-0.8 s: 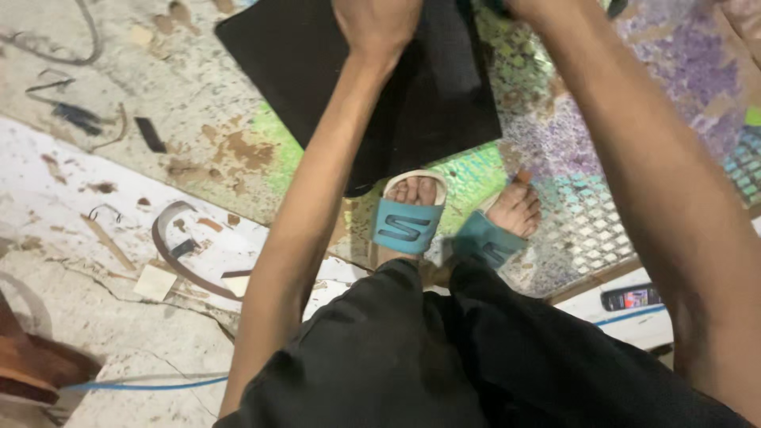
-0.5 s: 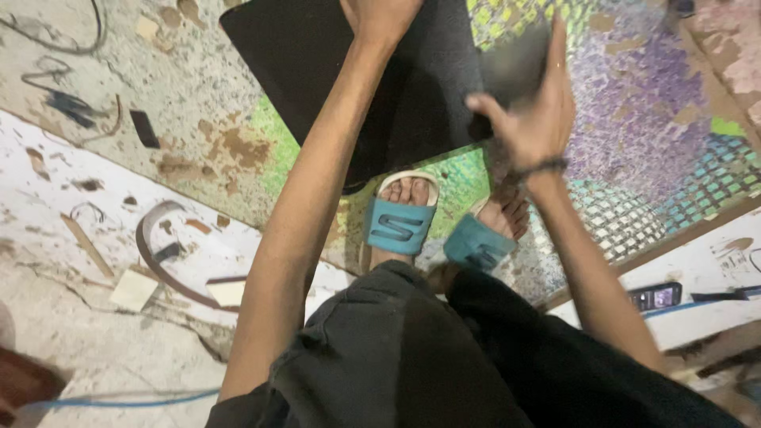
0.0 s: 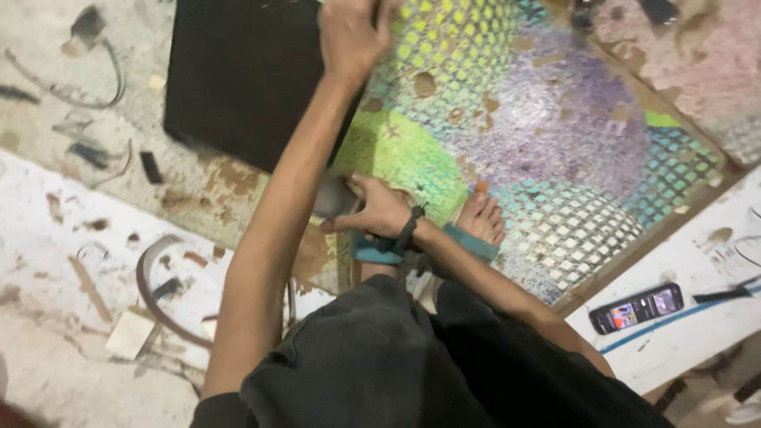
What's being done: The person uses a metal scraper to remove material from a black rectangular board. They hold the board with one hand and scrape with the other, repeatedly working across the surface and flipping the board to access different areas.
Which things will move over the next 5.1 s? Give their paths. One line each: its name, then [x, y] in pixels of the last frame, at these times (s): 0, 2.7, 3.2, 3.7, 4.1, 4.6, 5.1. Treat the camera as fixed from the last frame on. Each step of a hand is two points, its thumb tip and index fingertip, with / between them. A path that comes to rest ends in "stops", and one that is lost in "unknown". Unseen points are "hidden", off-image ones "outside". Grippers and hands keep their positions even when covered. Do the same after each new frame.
black rectangular board: hidden hidden hidden [330, 104] [327, 96] [343, 112] [331, 114]
metal scraper with black handle: [345, 200] [493, 177] [468, 198] [600, 213] [508, 169] [458, 189] [452, 192]
right hand: [334, 213]/[351, 155] [503, 142]/[488, 172] [490, 163]/[463, 196] [634, 188]/[572, 211] [498, 174]/[522, 133] [426, 214]/[474, 146] [425, 215]/[463, 151]

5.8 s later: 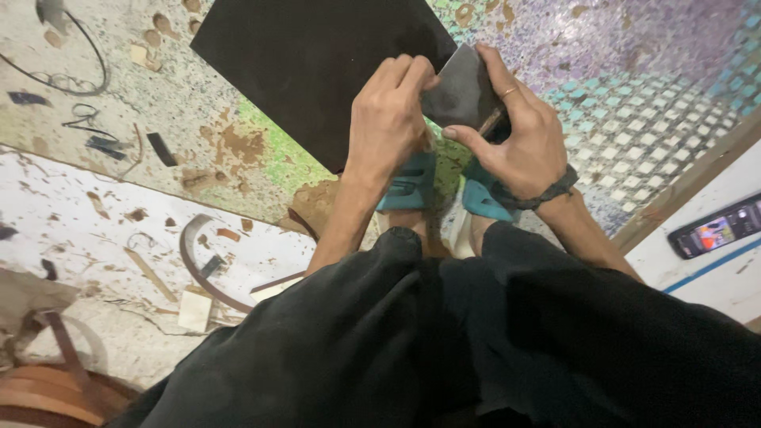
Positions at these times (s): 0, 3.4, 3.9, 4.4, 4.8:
black rectangular board: [321, 53] hidden hidden hidden [298, 44]
metal scraper with black handle: [473, 101] outside [500, 25] [551, 51] [513, 59]
right hand: [446, 136]/[484, 46] outside unknown

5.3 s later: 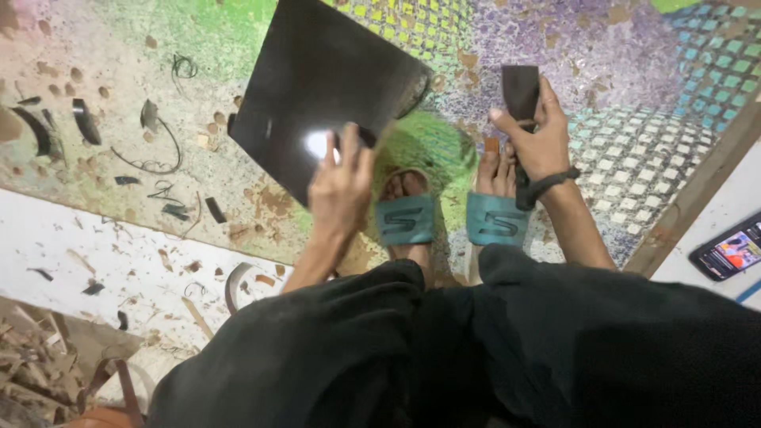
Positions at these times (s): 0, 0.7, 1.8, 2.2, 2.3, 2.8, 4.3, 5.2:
black rectangular board: [327, 101] [341, 108] [338, 104] [335, 109] [334, 111] [331, 117] hidden [336, 116]
metal scraper with black handle: [523, 119] [469, 132] [487, 106] [484, 125] [482, 133] [595, 102] [451, 107] [460, 61]
left hand: [354, 155]/[354, 151] [411, 102]/[393, 57] [419, 101]/[405, 60] [412, 81]/[391, 66] unknown
right hand: [497, 111]/[531, 73] [485, 84]/[456, 115] [479, 60]/[466, 98] [496, 79]/[470, 117] [501, 85]/[475, 128] [621, 42]/[574, 79] [433, 121]/[462, 61] unknown

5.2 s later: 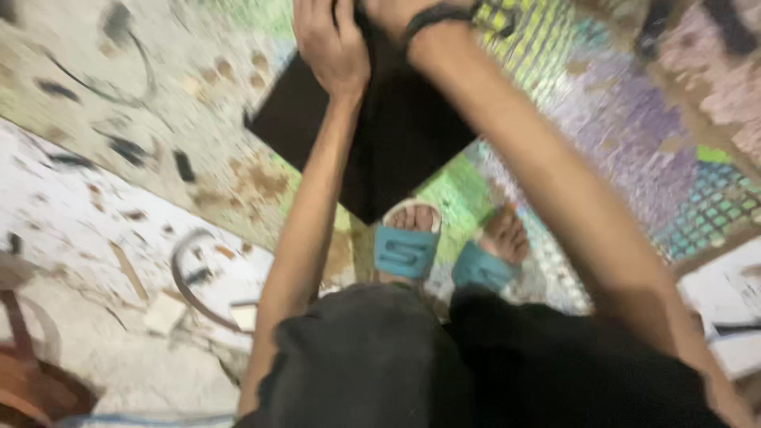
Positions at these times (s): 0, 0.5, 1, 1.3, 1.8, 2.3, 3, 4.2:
black rectangular board: [363, 113] [361, 97] [331, 59] [312, 90] [304, 116] [297, 100] [343, 67] [385, 60]
metal scraper with black handle: [512, 114] [529, 91] [432, 134] [514, 134] [485, 143] [399, 155] [500, 158] [528, 62]
left hand: outside outside outside [450, 92]/[441, 76] [303, 202]/[266, 185] [308, 210]/[273, 179] [364, 197]/[335, 169] [453, 178]/[466, 148]

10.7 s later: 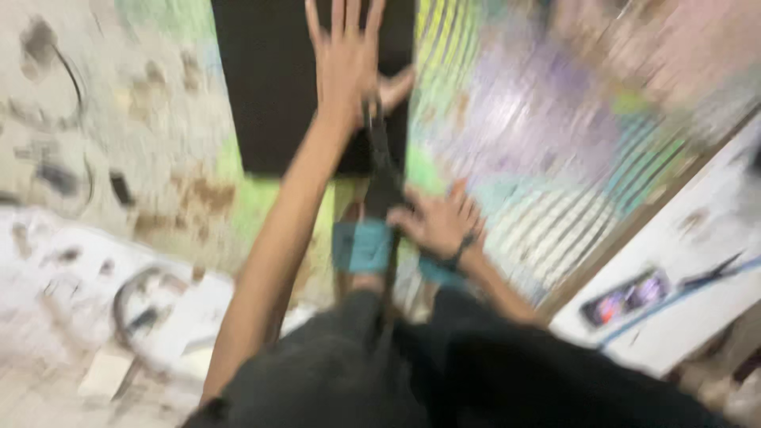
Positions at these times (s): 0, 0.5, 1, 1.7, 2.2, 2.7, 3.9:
black rectangular board: [315, 71] [279, 56] [237, 110] [223, 124] [270, 129] [281, 142] [275, 148]
metal scraper with black handle: [382, 166] [470, 117] [451, 127] [480, 206] [470, 199] [404, 214] [545, 173]
left hand: [418, 72]/outside [400, 77]/outside [300, 244]/[316, 206] [337, 87]/[335, 76] [399, 171]/[404, 161] [370, 156]/[382, 151] [375, 159]/[369, 142]
right hand: [393, 219]/[408, 185] [449, 169]/[466, 147] [447, 185]/[457, 176] [510, 153]/[483, 185] [503, 150]/[444, 162] [427, 165]/[389, 202] [547, 140]/[535, 135]

